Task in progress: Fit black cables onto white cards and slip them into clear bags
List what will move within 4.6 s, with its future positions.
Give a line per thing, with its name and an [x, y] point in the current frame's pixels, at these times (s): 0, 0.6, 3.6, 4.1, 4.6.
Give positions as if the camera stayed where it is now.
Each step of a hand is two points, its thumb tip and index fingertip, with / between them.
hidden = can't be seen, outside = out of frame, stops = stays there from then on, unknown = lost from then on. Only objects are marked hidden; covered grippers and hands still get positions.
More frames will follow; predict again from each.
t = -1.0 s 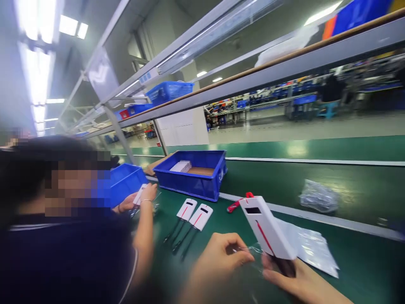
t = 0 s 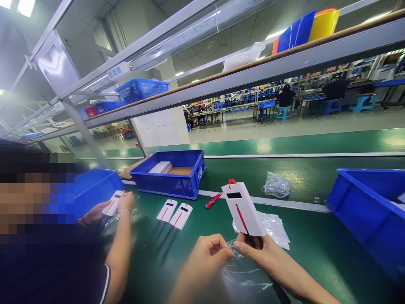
white card with red stripe and black cables: [243, 209] [240, 213] hidden hidden [238, 203]
clear plastic bag: [244, 272] [238, 263] [209, 257] [211, 260] [216, 252]
left hand: [236, 252]/[230, 259] [230, 241]/[228, 255] [199, 248]/[200, 257] [201, 254]/[205, 263] [206, 246]/[208, 260]

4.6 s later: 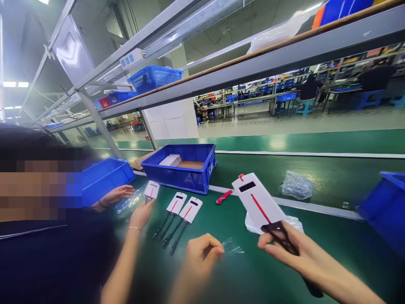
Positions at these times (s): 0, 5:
clear plastic bag: [232, 252] [241, 263]
left hand: [222, 245]/[223, 259] [231, 244]/[231, 248]

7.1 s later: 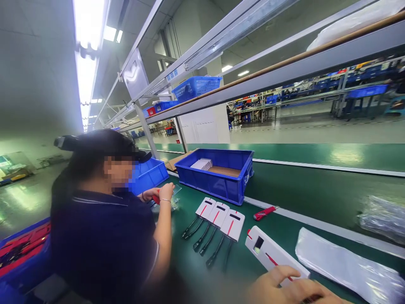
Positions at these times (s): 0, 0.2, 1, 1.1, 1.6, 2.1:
white card with red stripe and black cables: [283, 256] [283, 255] [287, 253] [290, 253] [291, 249] [291, 249]
clear plastic bag: outside [322, 303] outside outside outside outside

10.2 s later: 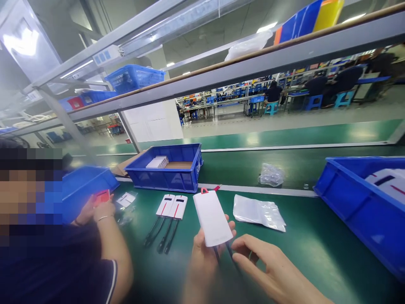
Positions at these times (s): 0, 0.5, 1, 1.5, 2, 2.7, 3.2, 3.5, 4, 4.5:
white card with red stripe and black cables: [212, 218] [323, 216] [363, 224] [380, 200] [301, 209] [295, 210] [287, 206] [283, 214] [288, 211] [276, 208]
clear plastic bag: hidden hidden [260, 211] [285, 237] [262, 248] [259, 245] [263, 245] [266, 252] [263, 245] [267, 256]
left hand: [202, 226]/[219, 218] [262, 203]/[265, 205] [267, 196]/[264, 198] [274, 216]/[269, 224] [255, 241]/[251, 251] [253, 240]/[250, 251] [261, 246]/[261, 248] [258, 235]/[255, 247] [247, 229]/[243, 232] [270, 241]/[270, 254]
right hand: [234, 253]/[235, 261] [324, 243]/[307, 246] [364, 249]/[348, 257] [322, 224]/[307, 217] [277, 243]/[288, 261] [275, 240]/[290, 261] [270, 237]/[277, 253] [269, 247]/[271, 252] [267, 242]/[275, 257] [267, 240]/[274, 253]

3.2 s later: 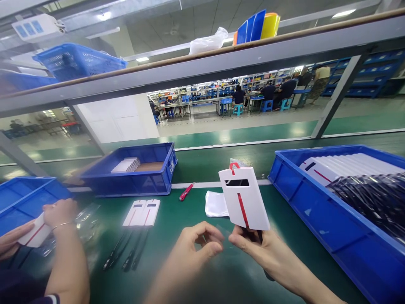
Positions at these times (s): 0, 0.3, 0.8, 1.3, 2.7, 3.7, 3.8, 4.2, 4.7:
white card with red stripe and black cables: [244, 198] [241, 206] [245, 203] [236, 201] [228, 213] [230, 208] [228, 209] [234, 204] [241, 215]
clear plastic bag: [225, 241] [227, 247] [225, 240] [228, 250] [231, 249] [233, 253] [230, 257] [227, 248] [222, 244]
left hand: [223, 241]/[224, 243] [220, 231]/[218, 244] [211, 227]/[207, 231] [230, 235]/[230, 249] [230, 250]/[225, 248] [232, 249]/[226, 253] [234, 254]/[227, 256] [227, 239]/[222, 249] [211, 221]/[214, 237]
right hand: [229, 232]/[236, 245] [228, 243]/[232, 246] [228, 237]/[235, 249] [228, 234]/[235, 245] [235, 252]/[236, 251] [231, 245]/[229, 235] [228, 240]/[230, 238] [227, 235]/[231, 237] [244, 234]/[245, 240]

